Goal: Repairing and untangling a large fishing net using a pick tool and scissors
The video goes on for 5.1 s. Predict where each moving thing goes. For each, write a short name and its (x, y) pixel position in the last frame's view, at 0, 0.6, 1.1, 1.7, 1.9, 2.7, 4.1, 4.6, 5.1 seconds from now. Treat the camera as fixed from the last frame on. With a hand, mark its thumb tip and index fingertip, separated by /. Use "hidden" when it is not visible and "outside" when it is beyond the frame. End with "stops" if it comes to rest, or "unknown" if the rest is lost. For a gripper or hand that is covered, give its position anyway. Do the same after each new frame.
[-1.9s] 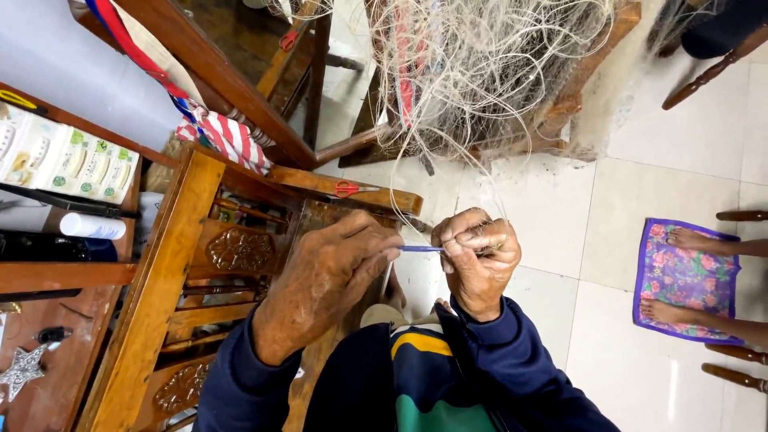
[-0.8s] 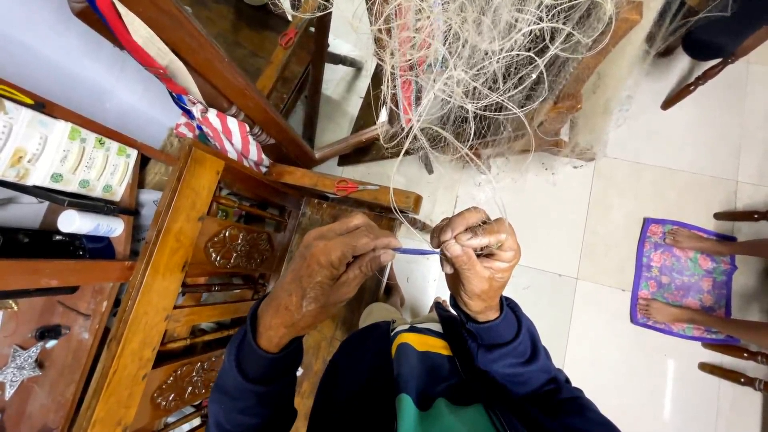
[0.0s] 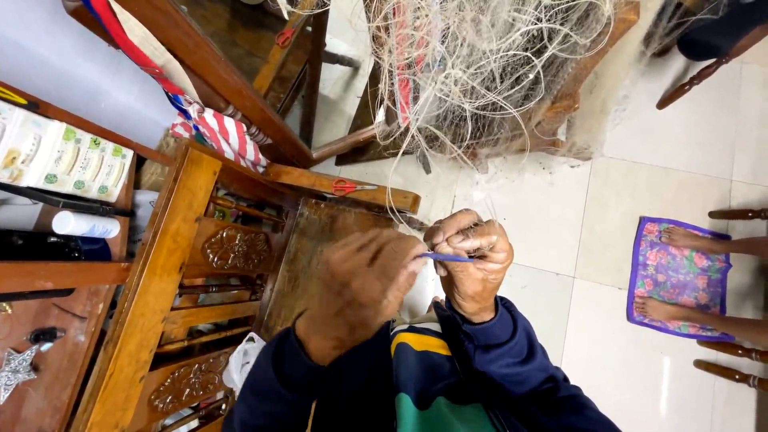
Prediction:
blue netting needle: (442, 257) (461, 253) (414, 261) (493, 403) (440, 397) (498, 409) (490, 334) (443, 218) (452, 227)
tangled white fishing net: (480, 66) (476, 68) (470, 72) (461, 85) (457, 85) (464, 86) (468, 80) (485, 76) (496, 78)
left hand: (425, 262)/(429, 245) (446, 255)/(458, 241) (454, 283)/(477, 296) (478, 376)/(488, 377) (437, 375)/(447, 375) (483, 394)/(493, 385) (480, 336)/(496, 339) (475, 224)/(475, 220) (476, 227)/(482, 232)
right hand: (438, 242)/(454, 248) (440, 250)/(450, 243) (428, 264)/(439, 255) (435, 230)/(449, 231) (428, 232)/(442, 222) (409, 244)/(424, 222) (501, 234)/(470, 189) (515, 252)/(494, 197) (546, 253)/(536, 191)

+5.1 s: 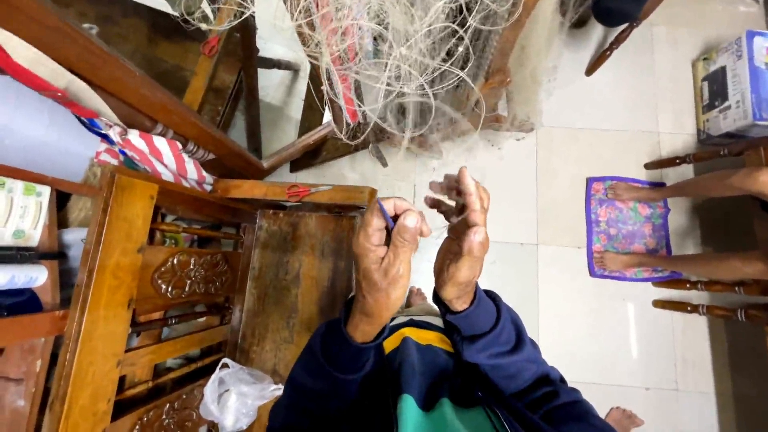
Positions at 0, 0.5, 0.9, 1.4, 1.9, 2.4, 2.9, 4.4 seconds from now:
blue netting needle: (386, 217) (360, 228) (353, 228) (359, 217) (358, 161) (376, 138) (387, 143) (413, 212)
tangled white fishing net: (402, 62) (394, 70) (396, 71) (397, 53) outside outside (423, 82) (348, 109)
left hand: (409, 214)/(417, 218) (397, 224)/(392, 217) (394, 219)/(390, 220) (398, 215)/(395, 206) (393, 158)/(396, 162) (405, 124)/(406, 95) (390, 146)/(388, 122) (403, 210)/(410, 199)
right hand: (480, 228)/(465, 169) (462, 230)/(450, 206) (462, 212)/(441, 253) (454, 211)/(429, 243) (426, 180)/(413, 192) (429, 125)/(413, 124) (421, 143)/(416, 130) (393, 201)/(413, 172)

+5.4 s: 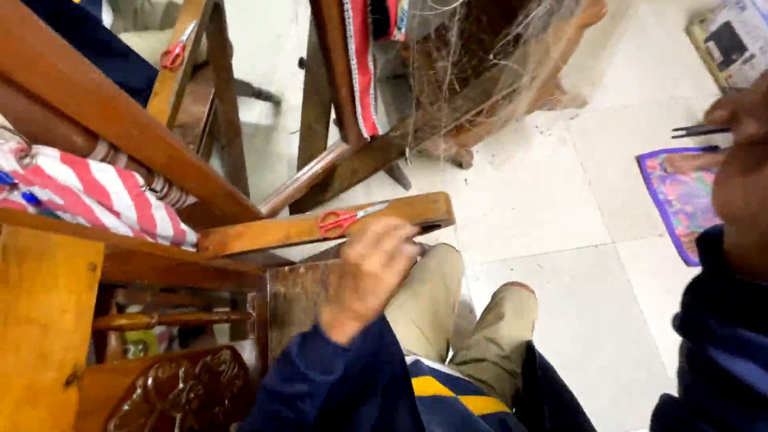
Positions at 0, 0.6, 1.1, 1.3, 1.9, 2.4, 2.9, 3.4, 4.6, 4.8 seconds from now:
blue netting needle: (708, 130) (731, 134) outside outside outside outside outside outside outside outside
red-handled scissors: (347, 220) (358, 217) (348, 218) (347, 221) (543, 204) (700, 178) (588, 182) (659, 106) outside outside
tangled white fishing net: (480, 54) (485, 60) outside outside outside outside outside outside outside outside
left hand: (411, 244)/(411, 229) (343, 229)/(348, 212) (340, 221)/(344, 215) (337, 222)/(345, 211) (549, 211)/(577, 178) (683, 216)/(737, 157) (593, 173)/(635, 148) (640, 160)/(728, 64) (698, 56)/outside (692, 48)/outside
right hand: (728, 156)/(686, 152) (715, 134)/(676, 113) outside outside outside outside outside outside outside outside

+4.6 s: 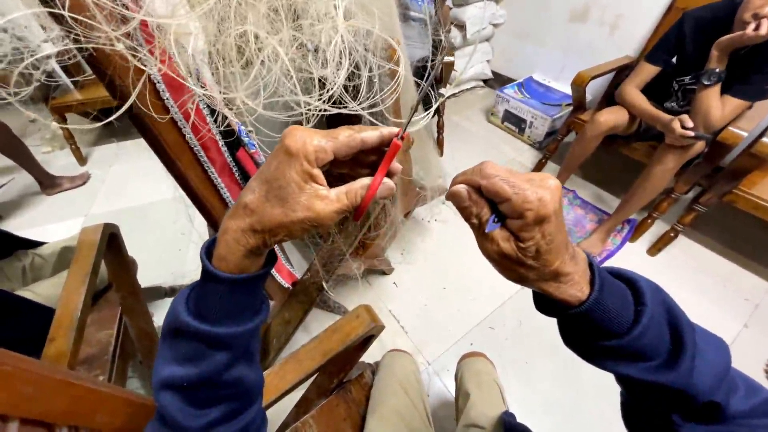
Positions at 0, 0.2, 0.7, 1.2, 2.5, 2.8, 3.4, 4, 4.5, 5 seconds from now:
blue netting needle: (493, 221) (490, 219) (490, 217) (429, 148) (537, 28) (626, 11) (578, 41) (554, 47) (555, 45) (521, 50)
red-handled scissors: (391, 154) (388, 153) (384, 153) (251, 242) outside outside (358, 5) outside (212, 12) (142, 60)
tangled white fishing net: (300, 60) (299, 60) (295, 58) (271, 61) (298, 53) (352, 65) (235, 48) (357, 53) (336, 42) (297, 47)
left hand: (388, 191)/(401, 133) (386, 188)/(397, 133) (382, 190)/(389, 136) (297, 285)/(251, 217) outside outside outside outside (205, 36)/outside (151, 102)/(154, 23)
right hand: (457, 191)/(456, 201) (453, 191)/(451, 199) (454, 187)/(453, 199) (364, 157)/(381, 121) outside/(483, 50) outside/(566, 18) (546, 6)/(523, 23) outside/(564, 2) outside outside

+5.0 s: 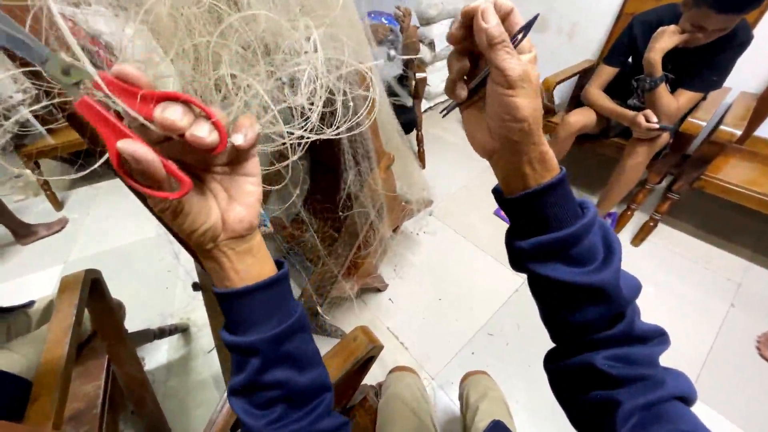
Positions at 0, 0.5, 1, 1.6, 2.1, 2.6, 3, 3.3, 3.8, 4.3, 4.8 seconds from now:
blue netting needle: (487, 70) (493, 69) (530, 64) outside outside outside outside outside outside outside outside
red-handled scissors: (114, 108) (78, 145) (124, 135) (161, 112) (217, 130) (301, 82) (289, 64) (309, 59) (619, 93) (623, 90) (611, 93)
tangled white fishing net: (270, 84) (248, 93) (265, 78) outside outside outside outside outside outside outside outside
left hand: (125, 150)/(124, 71) (91, 184)/(88, 115) (137, 172)/(140, 102) (174, 165)/(166, 78) (240, 144)/(278, 122) (341, 88)/(309, 82) (350, 81)/(295, 59) (404, 103)/(319, 41) (642, 118)/(629, 70) (632, 125)/(629, 67) (609, 130)/(620, 65)
right hand: (485, 12)/(471, 24) (490, 13)/(501, 26) (516, 15)/(532, 34) outside outside outside outside outside outside outside outside

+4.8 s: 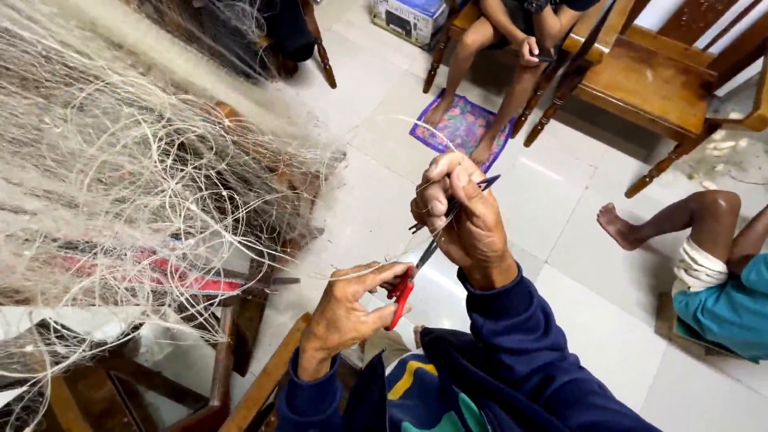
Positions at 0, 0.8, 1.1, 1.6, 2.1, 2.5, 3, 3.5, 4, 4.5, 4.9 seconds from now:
blue netting needle: (457, 203) (475, 192) (469, 192) (470, 189) (487, 182) (489, 182) (485, 175) (437, 163) (362, 197) (319, 254) (308, 284)
red-handled scissors: (408, 281) (381, 330) (300, 309) (242, 266) (296, 251) (277, 251) (219, 284) (229, 316) (213, 397) outside outside
tangled white fishing net: (150, 174) (110, 198) (83, 197) (76, 205) (53, 235) (43, 238) (63, 190) (76, 203) (77, 222) (64, 239) (53, 243)
left hand: (408, 306)/(411, 263) (393, 330)/(377, 282) (334, 318)/(303, 291) (282, 326)/(227, 246) (317, 299)/(313, 214) (266, 311)/(314, 193) (229, 347)/(247, 264) (243, 362)/(246, 294) outside/(230, 372) outside/(245, 422) outside
right hand: (456, 174)/(433, 177) (480, 160)/(460, 164) (479, 161)/(457, 162) (480, 155)/(458, 156) (503, 139)/(483, 145) (501, 144)/(482, 143) (495, 137)/(479, 136) (440, 122)/(425, 125) (360, 165)/(346, 165) (320, 241)/(296, 234) (307, 287)/(288, 275)

